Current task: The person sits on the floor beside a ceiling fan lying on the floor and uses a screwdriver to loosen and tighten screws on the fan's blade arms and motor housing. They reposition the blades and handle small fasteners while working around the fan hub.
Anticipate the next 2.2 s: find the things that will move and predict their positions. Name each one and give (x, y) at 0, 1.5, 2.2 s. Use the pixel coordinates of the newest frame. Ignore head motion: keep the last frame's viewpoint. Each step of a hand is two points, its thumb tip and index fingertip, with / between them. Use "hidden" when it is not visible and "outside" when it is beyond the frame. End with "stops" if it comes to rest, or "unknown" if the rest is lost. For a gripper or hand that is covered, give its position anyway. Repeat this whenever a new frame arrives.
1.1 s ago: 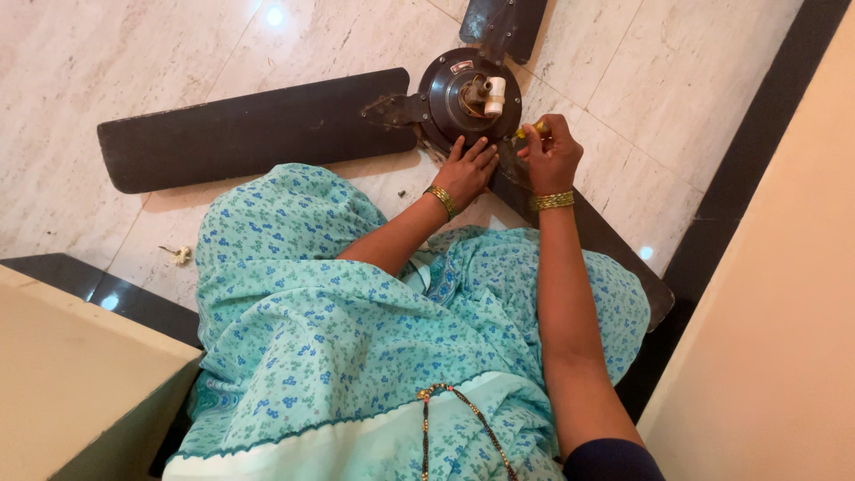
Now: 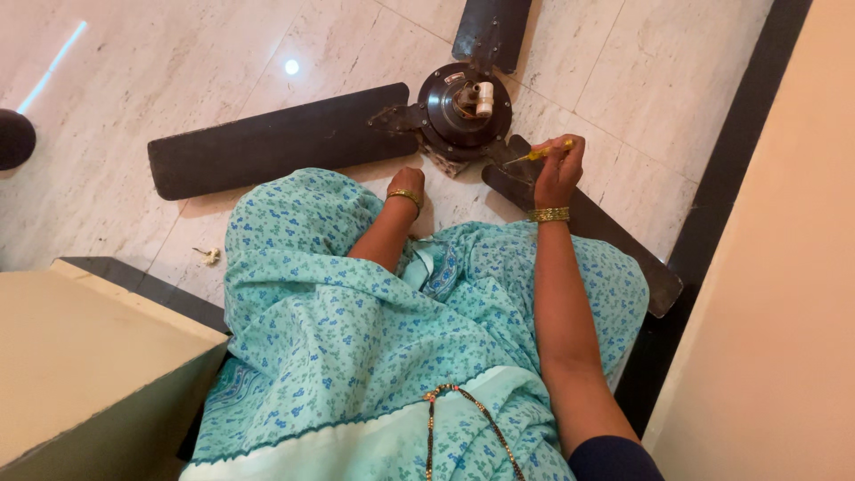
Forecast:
yellow screwdriver: (541, 154) (532, 178) (528, 177)
left hand: (414, 177)/(418, 175) (389, 178)/(365, 95) (392, 179)/(364, 87)
right hand: (558, 138)/(556, 141) (507, 216)/(525, 150) (504, 213)/(522, 148)

